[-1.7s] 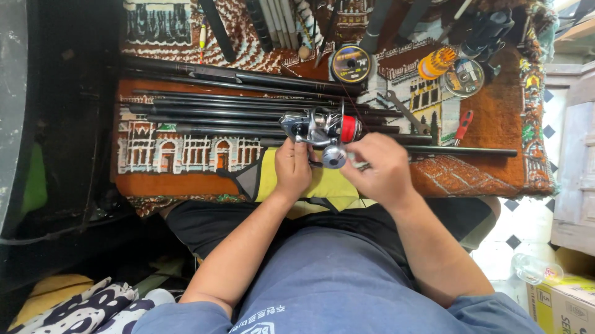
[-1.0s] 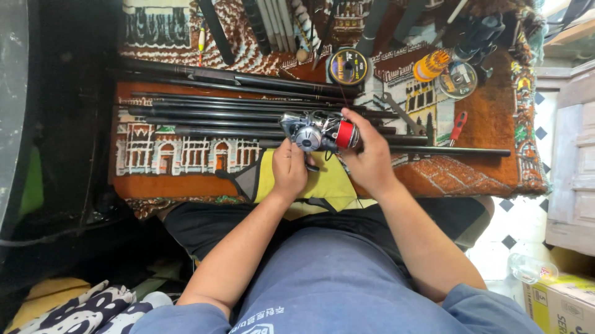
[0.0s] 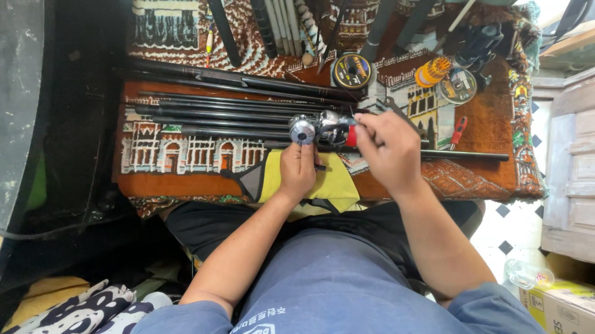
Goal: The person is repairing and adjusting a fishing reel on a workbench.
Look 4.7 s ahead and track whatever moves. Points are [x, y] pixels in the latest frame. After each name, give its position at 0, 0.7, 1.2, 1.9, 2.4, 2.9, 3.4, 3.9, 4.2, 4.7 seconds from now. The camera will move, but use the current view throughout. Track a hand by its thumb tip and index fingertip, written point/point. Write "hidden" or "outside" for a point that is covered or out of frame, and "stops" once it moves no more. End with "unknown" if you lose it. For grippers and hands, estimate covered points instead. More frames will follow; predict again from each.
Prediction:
right hand: [358, 124]/[353, 121] [333, 157]/[337, 152] [360, 113]/[358, 107] [335, 158]/[340, 154] [353, 131]/[346, 128] [337, 161]/[344, 159] [353, 134]/[349, 134] [337, 160]/[342, 155] [359, 118]/[357, 117] [338, 163]/[343, 163]

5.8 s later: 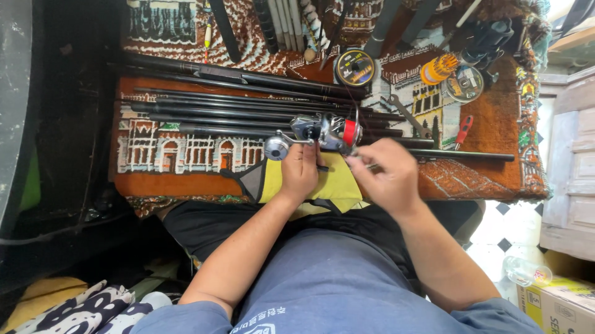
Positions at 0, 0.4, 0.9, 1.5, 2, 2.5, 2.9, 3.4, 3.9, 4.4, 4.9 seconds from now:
left hand: [308, 142]/[319, 159] [311, 143]/[320, 162] [306, 139]/[315, 157] [304, 140]/[312, 158] [305, 142]/[315, 162] [298, 141]/[311, 159] [303, 141]/[314, 163] [303, 143]/[313, 162] [302, 143]/[313, 163] [299, 144]/[311, 164] [293, 141]/[306, 160]
right hand: [345, 157]/[352, 154] [355, 128]/[350, 126] [336, 157]/[342, 152] [341, 147]/[341, 146] [354, 142]/[360, 139] [337, 155]/[344, 156] [349, 149]/[354, 148] [349, 139]/[343, 133] [341, 159]/[351, 158] [347, 138]/[346, 131] [327, 168]/[333, 163]

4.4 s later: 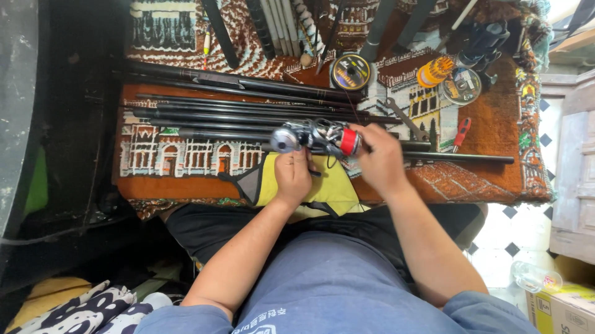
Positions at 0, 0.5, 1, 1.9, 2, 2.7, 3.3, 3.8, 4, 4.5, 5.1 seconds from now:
right hand: [347, 140]/[345, 133] [326, 170]/[332, 165] [354, 119]/[353, 114] [358, 121]/[364, 115] [357, 120]/[352, 114] [335, 167]/[349, 146] [348, 148]/[351, 148] [336, 157]/[340, 154] [325, 175]/[335, 170] [352, 127]/[350, 124] [337, 164]/[342, 162]

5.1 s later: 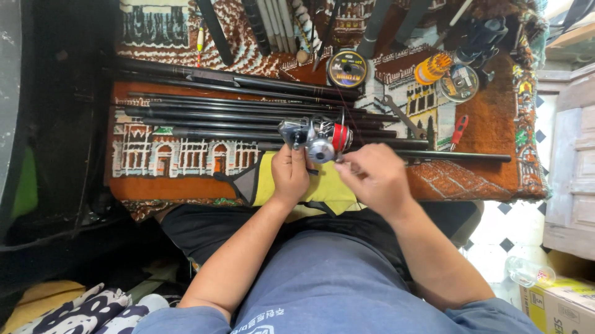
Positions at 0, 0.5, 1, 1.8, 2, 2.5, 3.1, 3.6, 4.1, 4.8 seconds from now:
right hand: [336, 161]/[341, 160] [342, 137]/[337, 135] [333, 166]/[338, 164] [329, 161]/[335, 162] [343, 148]/[348, 150] [328, 159]/[336, 158] [355, 123]/[351, 118] [335, 167]/[343, 167] [346, 136]/[344, 132] [353, 118]/[356, 109]

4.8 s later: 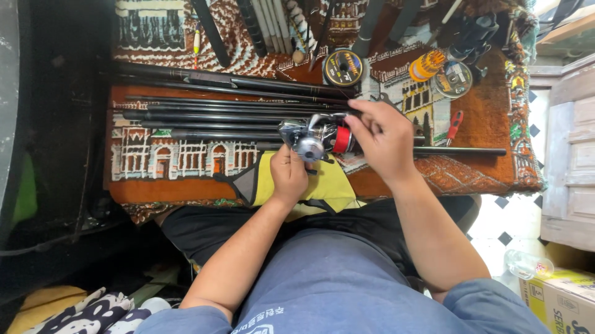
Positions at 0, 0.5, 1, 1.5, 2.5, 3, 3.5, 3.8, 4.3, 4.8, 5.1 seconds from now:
right hand: [347, 115]/[350, 107] [326, 162]/[331, 158] [334, 142]/[338, 140] [337, 139]/[347, 143] [347, 134]/[354, 139] [343, 144]/[356, 108] [348, 146]/[349, 109] [333, 158]/[331, 146] [329, 159]/[336, 160] [352, 120]/[339, 104] [335, 138]/[336, 117]

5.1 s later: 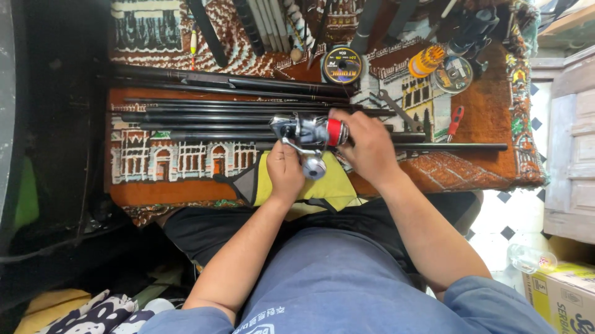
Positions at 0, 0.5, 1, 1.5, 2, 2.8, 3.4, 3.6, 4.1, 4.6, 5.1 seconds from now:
silver spinning reel with red line: [310, 131] [305, 129] [316, 134] [300, 127] [303, 127] [310, 121] [330, 146] [314, 141] [303, 142] [307, 140] [302, 132]
black and yellow fishing line spool: [341, 66] [341, 66] [348, 100] [355, 129] [356, 132] [369, 127] [349, 110] [351, 99] [346, 101] [353, 85] [360, 96]
left hand: [285, 141]/[296, 158] [284, 141]/[296, 158] [294, 143]/[305, 161] [279, 138]/[297, 153] [282, 136]/[300, 152] [287, 130]/[307, 151] [311, 153]/[316, 171] [298, 150]/[307, 172] [290, 163]/[300, 173] [291, 150]/[298, 172] [281, 142]/[297, 159]
right hand: [332, 137]/[333, 117] [324, 152]/[328, 153] [347, 118]/[341, 112] [345, 137]/[343, 104] [343, 126]/[343, 103] [340, 132]/[352, 105] [323, 117]/[337, 90] [329, 105]/[343, 82] [337, 103]/[348, 68] [330, 124]/[325, 85] [317, 156]/[332, 112]

